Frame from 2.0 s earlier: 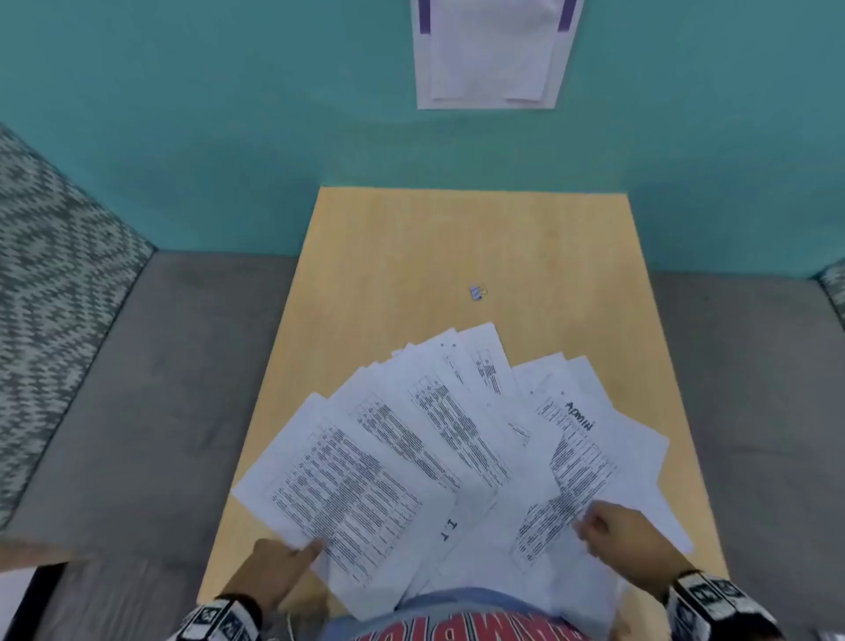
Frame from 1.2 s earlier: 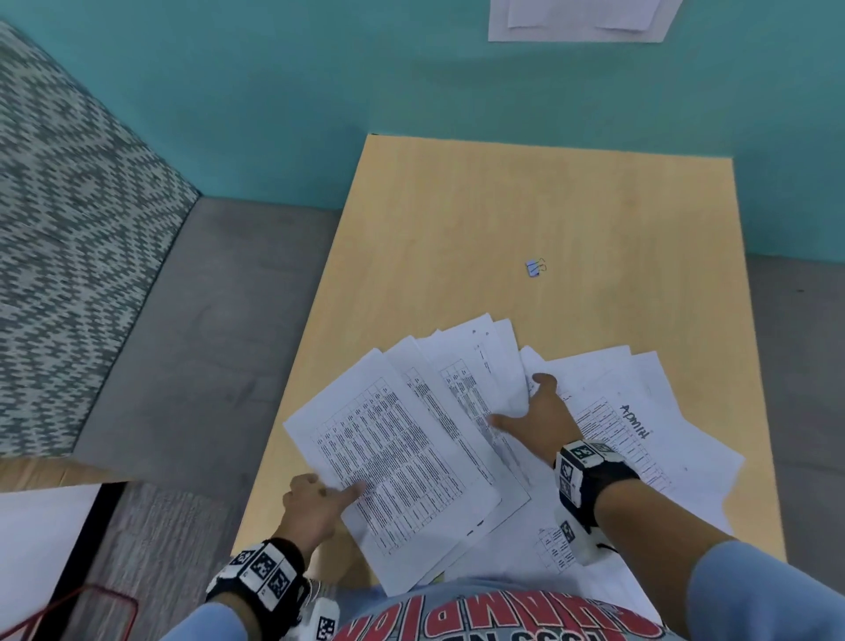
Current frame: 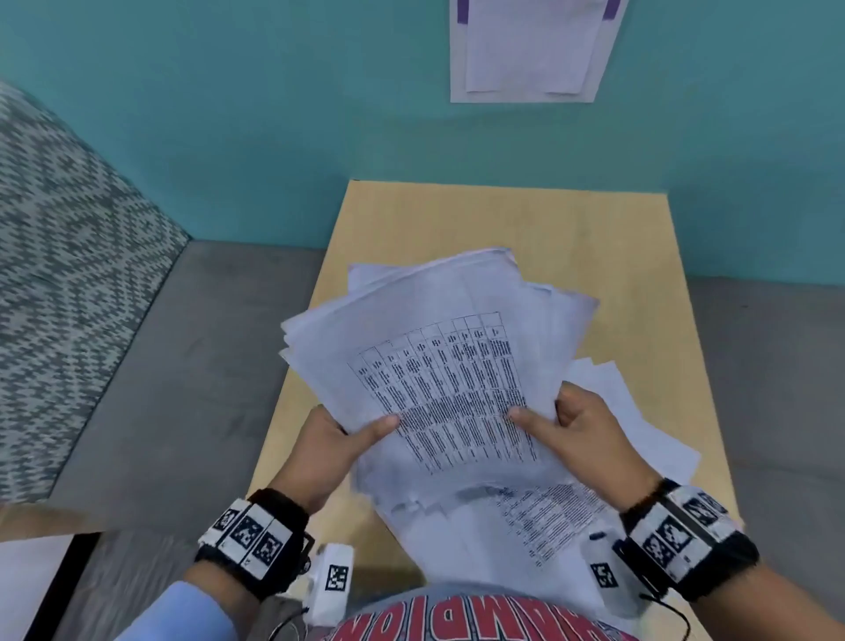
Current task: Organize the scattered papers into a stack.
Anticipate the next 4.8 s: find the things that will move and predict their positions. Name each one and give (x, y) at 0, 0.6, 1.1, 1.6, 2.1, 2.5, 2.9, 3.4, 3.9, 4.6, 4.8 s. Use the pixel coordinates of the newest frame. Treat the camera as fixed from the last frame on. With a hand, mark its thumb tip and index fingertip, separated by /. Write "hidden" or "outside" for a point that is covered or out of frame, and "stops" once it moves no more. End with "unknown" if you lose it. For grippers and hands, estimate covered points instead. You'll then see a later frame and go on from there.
stack of printed papers: (438, 377) (481, 396) (505, 405) (509, 410) (516, 423) (524, 428) (517, 433) (536, 395) (497, 408) (344, 383) (344, 391)
fanned sheets marked ADMIN: (568, 496) (568, 496) (568, 496) (568, 496) (568, 496) (568, 496) (568, 496) (568, 496) (568, 496) (539, 468) (547, 471)
left hand: (389, 424)/(390, 396) (429, 412)/(417, 381) (451, 417)/(442, 387) (457, 399)/(429, 345) (440, 388)/(455, 382) (435, 438)/(437, 420) (431, 406)/(435, 419) (453, 390)/(450, 344) (459, 408)/(451, 401) (327, 393)/(321, 396) (330, 404)/(326, 391)
right hand: (510, 415)/(525, 423) (538, 412)/(548, 408) (542, 407)/(555, 394) (548, 412)/(555, 400) (641, 442)/(655, 428) (615, 464)/(618, 454) (637, 427)/(642, 414) (591, 396)/(590, 376) (559, 430)/(562, 416) (558, 486)/(625, 470) (574, 487)/(653, 490)

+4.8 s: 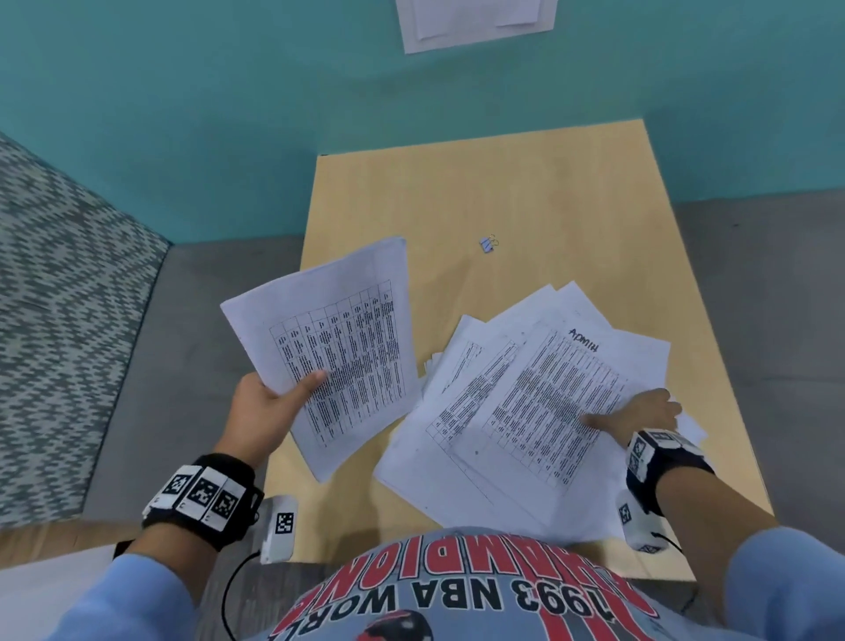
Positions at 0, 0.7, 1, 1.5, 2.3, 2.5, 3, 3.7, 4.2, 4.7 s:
stack of printed papers: (334, 357) (347, 355) (352, 350) (358, 346) (335, 351) (337, 349) (352, 348) (352, 346) (510, 345) (479, 334)
fanned sheets marked ADMIN: (548, 407) (573, 430) (580, 428) (578, 428) (564, 408) (571, 409) (642, 390) (694, 298) hidden hidden
left hand: (322, 371)/(317, 360) (335, 371)/(328, 363) (339, 364)/(333, 355) (344, 359)/(337, 350) (322, 368)/(316, 358) (325, 365)/(318, 355) (339, 362)/(330, 360) (326, 333)/(319, 327) (426, 311)/(412, 290) (395, 310)/(389, 284)
right hand: (577, 419)/(654, 409) (596, 448)/(650, 426) (591, 440)/(665, 399) (639, 430)/(645, 418) (629, 382)/(647, 368) (626, 389)/(639, 377) (695, 350)/(697, 359) (786, 272)/(776, 259) (625, 312)/(608, 291) (592, 334)/(571, 332)

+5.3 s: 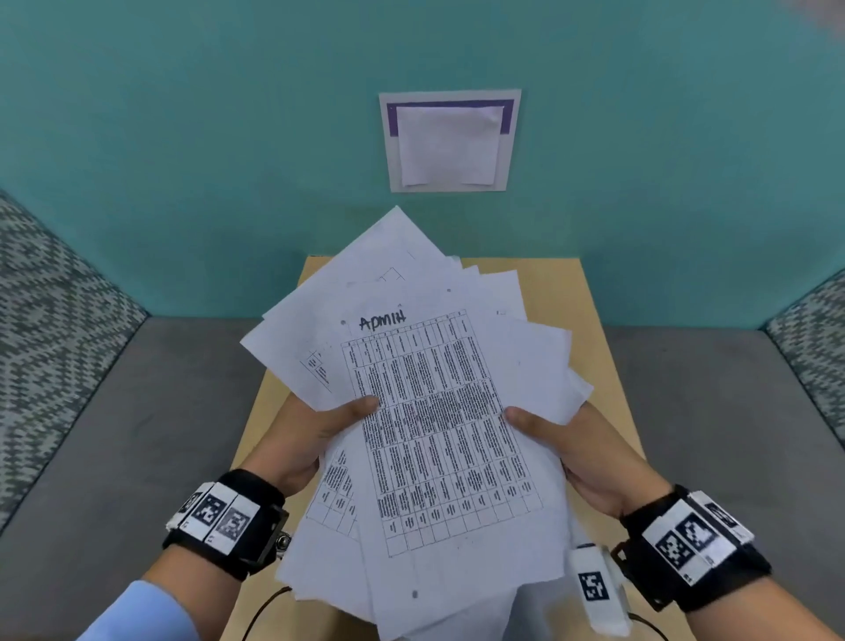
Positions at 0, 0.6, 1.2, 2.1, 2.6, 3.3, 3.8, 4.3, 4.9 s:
stack of printed papers: (429, 423) (393, 387) (393, 384) (463, 441) (464, 432) (467, 438) (468, 422) (473, 438) (476, 443)
left hand: (373, 403)/(368, 360) (343, 360)/(343, 359) (329, 364)/(330, 348) (422, 456)/(426, 446) (420, 438)/(420, 431) (417, 436)/(417, 427) (409, 413)/(413, 400) (428, 429)/(436, 409) (378, 419)/(392, 407)
right hand: (511, 413)/(507, 372) (557, 358)/(541, 374) (519, 447)/(525, 440) (506, 461)/(520, 481) (512, 448)/(519, 425) (512, 442)/(513, 439) (524, 422)/(525, 404) (504, 431)/(503, 432) (560, 456)/(550, 417)

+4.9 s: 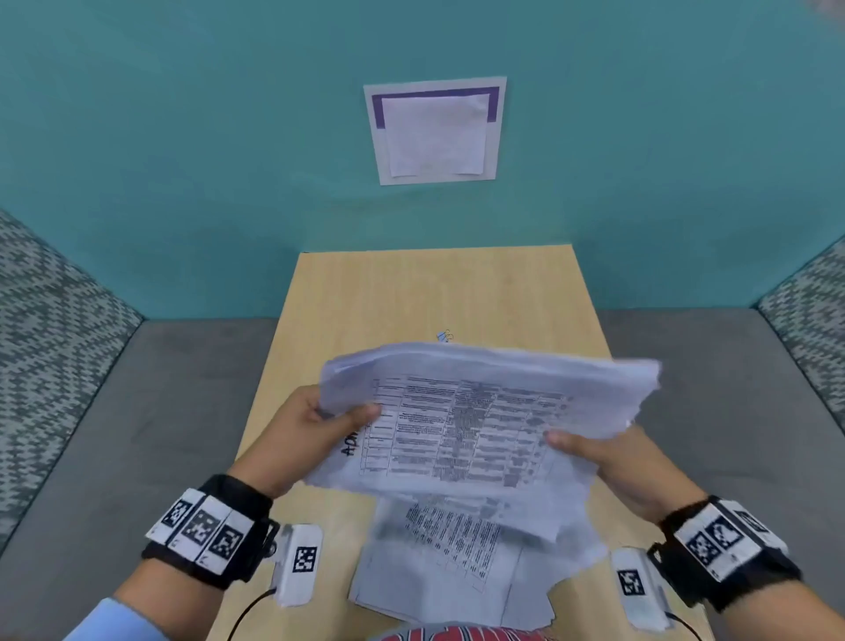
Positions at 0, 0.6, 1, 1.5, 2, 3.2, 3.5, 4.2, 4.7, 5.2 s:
stack of printed papers: (471, 430) (469, 430) (468, 444) (462, 447) (461, 414) (322, 409) (233, 436) (284, 422) (280, 445) (278, 451)
loose sheets marked ADMIN: (456, 555) (456, 555) (456, 555) (456, 555) (456, 555) (450, 502) (454, 500) (471, 518) (456, 513) (512, 504)
left hand: (375, 410)/(388, 398) (384, 435)/(386, 424) (383, 446)/(386, 446) (390, 440)/(397, 439) (392, 409)/(388, 394) (295, 432)/(289, 440) (213, 465)/(207, 466) (265, 450)/(262, 448) (261, 479)/(259, 474) (261, 489)/(258, 486)
right hand: (554, 438)/(544, 401) (550, 433)/(549, 423) (554, 441)/(553, 441) (549, 442)/(546, 425) (508, 408)/(506, 410) (487, 493)/(530, 511) (466, 518)/(545, 504) (508, 512)/(552, 497) (473, 497)/(492, 486) (533, 479)/(552, 475)

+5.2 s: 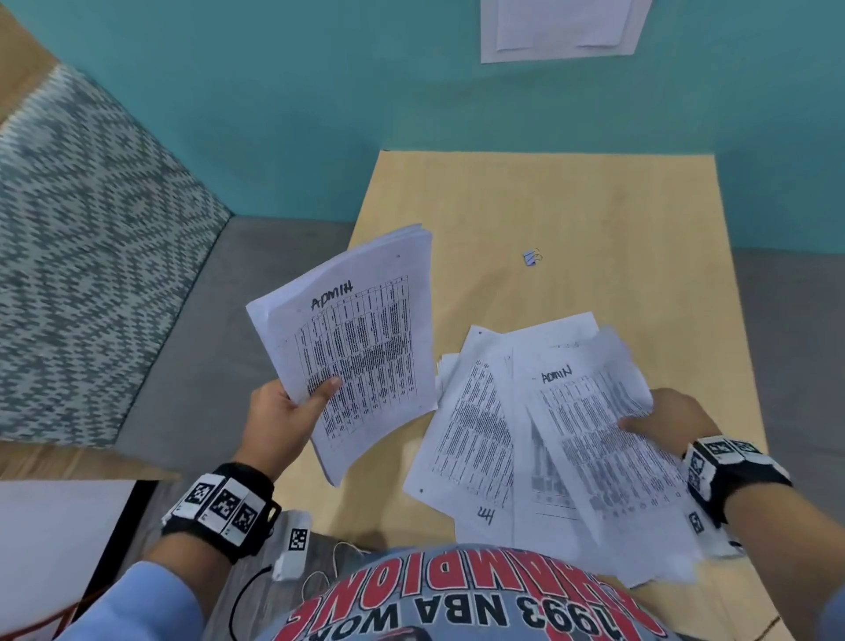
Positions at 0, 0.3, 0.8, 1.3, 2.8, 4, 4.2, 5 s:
stack of printed papers: (354, 350) (358, 353) (348, 361) (327, 362) (424, 366) (562, 351) (553, 368) (544, 385)
loose sheets marked ADMIN: (594, 443) (571, 445) (534, 434) (506, 418) (676, 420) hidden hidden hidden
left hand: (337, 384)/(335, 381) (335, 383)/(334, 381) (329, 393)/(329, 390) (301, 394)/(301, 386) (402, 364)/(404, 353) (491, 356)/(479, 351) (494, 361)/(494, 348) (491, 375)/(481, 344)
right hand: (616, 421)/(638, 420) (593, 435)/(637, 419) (552, 417)/(573, 412) (529, 403)/(558, 382) (722, 399)/(714, 378) (636, 385)/(651, 375) (607, 374)/(609, 354) (596, 396)/(603, 366)

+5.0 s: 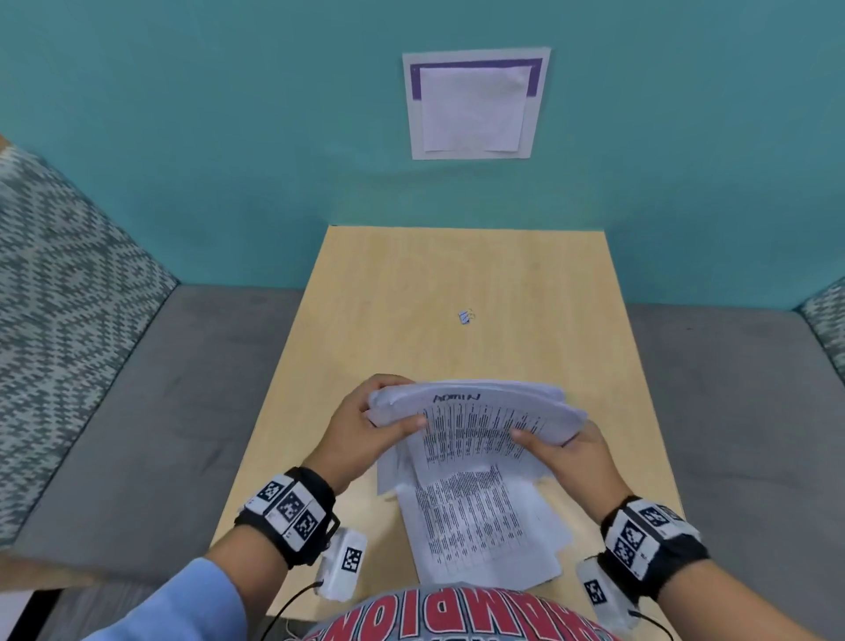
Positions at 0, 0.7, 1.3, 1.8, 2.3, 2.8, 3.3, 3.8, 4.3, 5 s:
stack of printed papers: (471, 426) (474, 364) (460, 419) (464, 411) (464, 412) (447, 405) (457, 410) (463, 416) (439, 409) (263, 429)
left hand: (423, 419)/(415, 392) (376, 339)/(375, 335) (395, 431)/(386, 424) (389, 416)/(386, 419) (387, 415)/(390, 416) (438, 377)/(437, 345) (434, 418)/(430, 385) (421, 438)/(421, 428) (417, 423)/(404, 422) (242, 447)/(235, 432)
right hand: (516, 433)/(520, 406) (575, 372)/(577, 344) (541, 426)/(535, 422) (542, 417)/(536, 414) (549, 414)/(547, 410) (478, 397)/(489, 411) (479, 420)/(485, 397) (482, 422)/(492, 428) (474, 436)/(480, 443) (465, 499)/(495, 475)

